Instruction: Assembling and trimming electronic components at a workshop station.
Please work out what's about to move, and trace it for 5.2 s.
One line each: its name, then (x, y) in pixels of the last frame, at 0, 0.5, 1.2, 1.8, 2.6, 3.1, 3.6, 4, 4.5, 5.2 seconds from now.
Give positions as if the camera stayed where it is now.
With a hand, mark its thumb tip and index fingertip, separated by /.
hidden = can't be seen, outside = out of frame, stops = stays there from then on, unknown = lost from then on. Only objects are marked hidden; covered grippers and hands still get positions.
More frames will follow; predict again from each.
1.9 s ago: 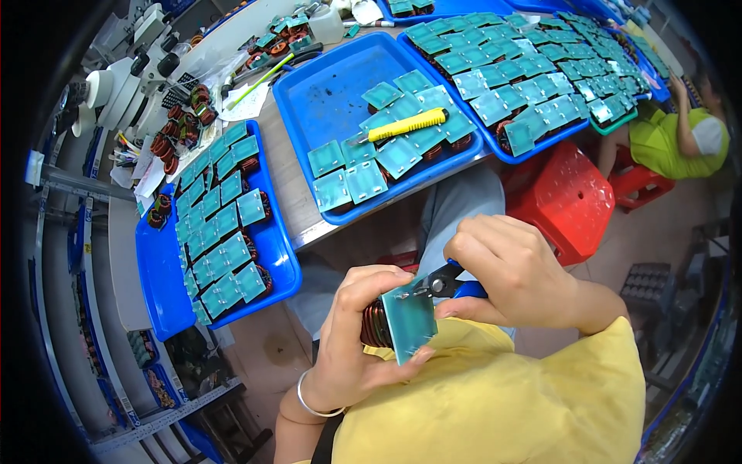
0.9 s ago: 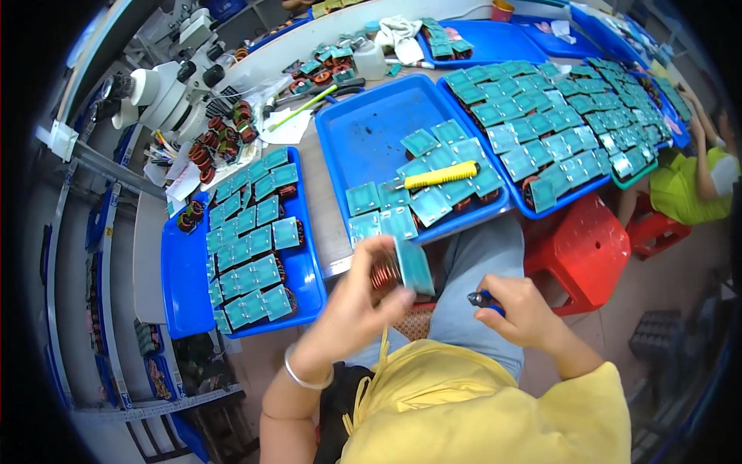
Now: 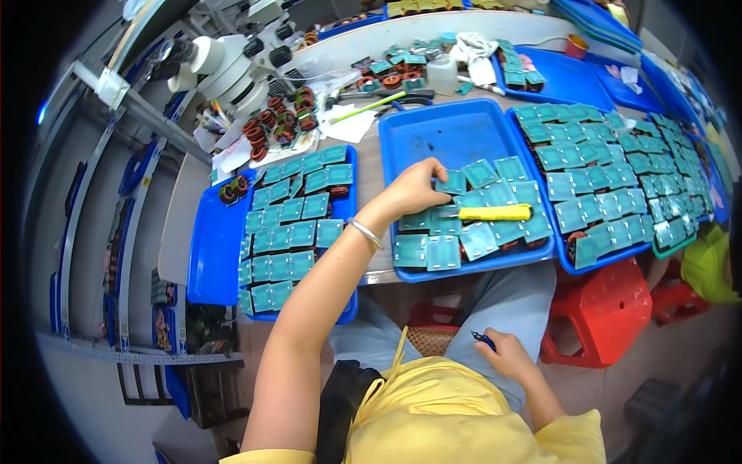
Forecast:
blue-handled flush cutters: (483, 340) (484, 341) (450, 299) (472, 309) (474, 373) (472, 339) (455, 368) (461, 378) (473, 381) (470, 382)
copper coil on teal board: (330, 233) (330, 233) (394, 334) (415, 322) (409, 331) (399, 317) (394, 345) (399, 361) (418, 368) (429, 364)
left hand: (445, 199)/(436, 181) (381, 218)/(375, 181) (394, 373)/(406, 297) (397, 354)/(391, 276) (423, 378)/(404, 304) (368, 331)/(409, 283) (429, 381)/(400, 309) (438, 401)/(407, 325) (448, 405)/(432, 335) (451, 402)/(444, 329)
right hand: (474, 346)/(486, 344) (477, 349)/(488, 344) (419, 329)/(417, 295) (441, 344)/(441, 307) (407, 366)/(449, 343) (466, 351)/(472, 333) (445, 389)/(464, 346) (453, 398)/(475, 359) (458, 403)/(487, 363) (452, 406)/(485, 362)

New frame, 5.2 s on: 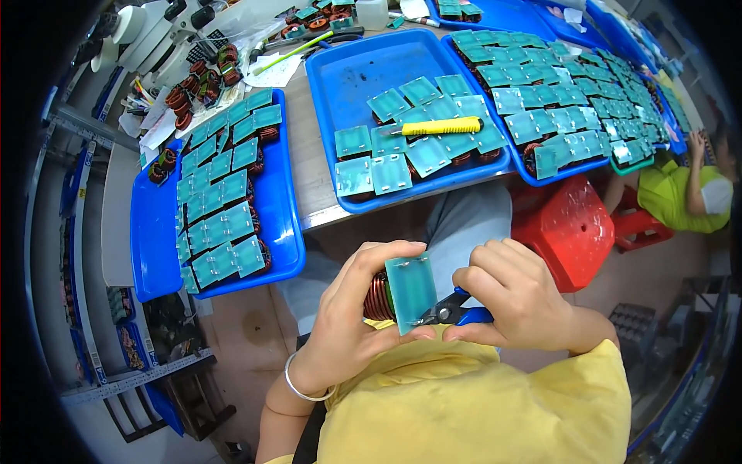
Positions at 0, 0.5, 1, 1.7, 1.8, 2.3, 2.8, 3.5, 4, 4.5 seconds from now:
blue-handled flush cutters: (456, 310) (459, 313) (472, 312) (479, 288) (479, 288) (473, 287) (469, 287) (496, 283) (450, 286) (440, 286)
copper coil on teal board: (405, 293) (413, 293) (431, 301) (424, 322) (426, 323) (429, 309) (428, 313) (396, 253) (357, 105) (359, 119)
left hand: (441, 338)/(413, 249) (450, 348)/(420, 249) (453, 338)/(442, 260) (449, 361)/(433, 279) (448, 362)/(434, 281) (450, 347)/(437, 269) (447, 349)/(437, 274) (425, 282)/(396, 218) (367, 115)/(340, 92) (369, 131)/(347, 103)
right hand: (441, 343)/(466, 284) (445, 338)/(470, 292) (456, 337)/(482, 288) (464, 311)/(495, 269) (463, 314)/(495, 269) (453, 315)/(483, 266) (451, 317)/(484, 268) (471, 309)/(488, 281) (443, 297)/(460, 285) (434, 296)/(450, 285)

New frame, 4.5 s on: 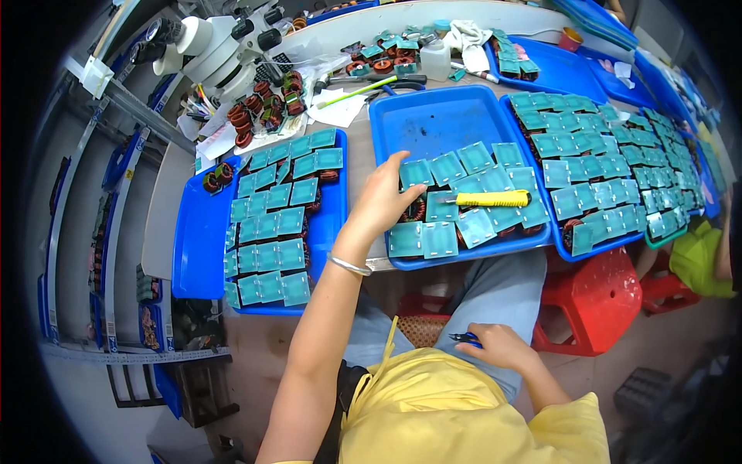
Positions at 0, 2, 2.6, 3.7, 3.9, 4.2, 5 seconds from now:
blue-handled flush cutters: (466, 339) (461, 335) (420, 322) (447, 333) (483, 334) (510, 301) (462, 360)
copper coil on teal board: (296, 289) (296, 289) (307, 288) (398, 304) (393, 300) (399, 312) (399, 345)
left hand: (424, 189)/(405, 157) (428, 205)/(405, 166) (316, 304)/(299, 274) (416, 344)/(383, 272) (393, 336)/(386, 268) (360, 306)/(407, 267) (446, 392)/(401, 302)
right hand: (459, 347)/(476, 339) (450, 345)/(462, 335) (401, 332)/(407, 319) (396, 336)/(427, 298) (448, 347)/(457, 298) (512, 324)/(485, 278) (464, 380)/(476, 333)

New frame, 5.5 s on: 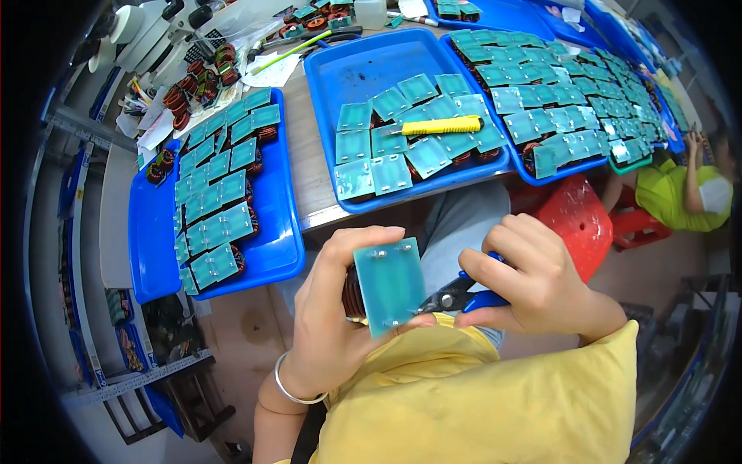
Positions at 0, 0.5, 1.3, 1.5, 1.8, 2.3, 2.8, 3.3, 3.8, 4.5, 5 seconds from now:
blue-handled flush cutters: (457, 298) (463, 287) (459, 307) (458, 306) (473, 285) (476, 276) (470, 269) (481, 273) (480, 265) (456, 277) (456, 268)
copper coil on teal board: (390, 287) (409, 269) (418, 285) (420, 284) (426, 299) (426, 311) (429, 299) (426, 296) (411, 289) (420, 303) (421, 292)
left hand: (434, 323)/(389, 235) (435, 304)/(413, 236) (447, 336)/(419, 242) (446, 333)/(423, 244) (446, 337)/(434, 257) (444, 343)/(437, 266) (444, 328)/(439, 257) (442, 339)/(430, 258) (364, 301)/(437, 267) (445, 341)/(428, 260) (443, 327)/(431, 249)
right hand: (455, 324)/(470, 262) (451, 316)/(468, 265) (452, 337)/(474, 277) (452, 336)/(471, 279) (459, 317)/(480, 264) (465, 303)/(491, 251) (459, 296)/(482, 254) (464, 306)/(485, 250) (463, 302)/(482, 246) (449, 305)/(474, 258) (448, 297)/(477, 258)

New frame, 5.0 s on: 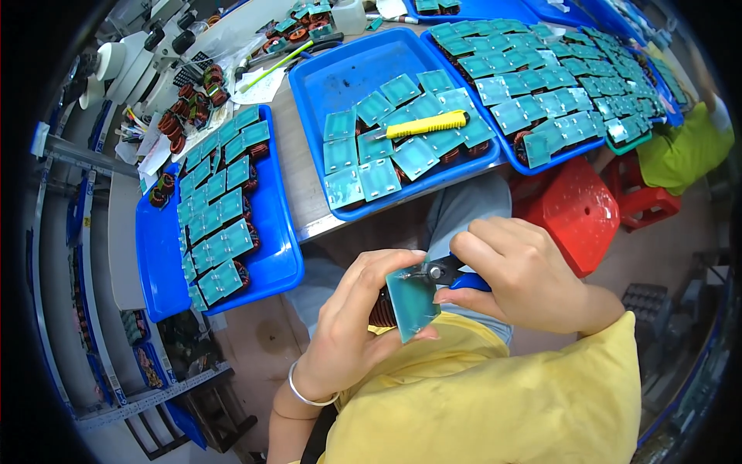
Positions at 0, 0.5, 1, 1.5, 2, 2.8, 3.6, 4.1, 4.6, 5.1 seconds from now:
blue-handled flush cutters: (448, 273) (465, 279) (462, 278) (454, 273) (484, 218) (432, 71) (477, 140) (474, 187) (555, 174) (529, 214)
copper coil on teal board: (408, 302) (321, 170) (291, 121) (314, 121) (320, 115) hidden (323, 112) stops
yellow utility knife: (423, 125) (423, 125) (423, 125) (423, 125) (423, 125) (423, 125) (284, 112) (291, 127) (298, 141) (298, 141)
left hand: (438, 333)/(417, 257) (350, 193)/(317, 150) (298, 135)/(283, 112) (323, 134)/(304, 116) (322, 130)/(324, 102) (400, 95)/(387, 72) (285, 134)/(271, 118) (340, 129)/(332, 117) (444, 167)/(443, 131) (425, 109)/(441, 86)
right hand: (442, 302)/(468, 261) (462, 297)/(468, 270) (456, 289)/(468, 279) (447, 283)/(461, 275) (470, 227)/(470, 205) (439, 84)/(437, 67) (485, 154)/(474, 127) (486, 197)/(479, 168) (531, 188)/(536, 175) (513, 225)/(513, 213)

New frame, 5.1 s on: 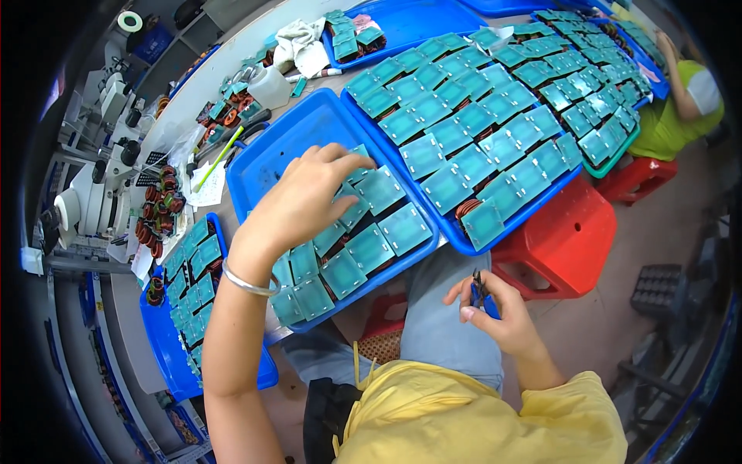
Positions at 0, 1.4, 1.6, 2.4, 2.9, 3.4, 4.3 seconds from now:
blue-handled flush cutters: (481, 296) (372, 187) (371, 186) (314, 217) (320, 211) (331, 215) (375, 149)
left hand: (347, 204)/(359, 170) (362, 221)/(340, 166) (341, 223)/(324, 166) (322, 263)/(300, 240) (318, 240)/(293, 231) (290, 253)/(276, 235) (297, 307)/(275, 268)
right hand: (462, 312)/(462, 299) (390, 208)/(381, 176) (390, 206)/(379, 177) (336, 229)/(326, 202) (340, 224)/(328, 195) (349, 239)/(328, 200) (381, 165)/(374, 143)

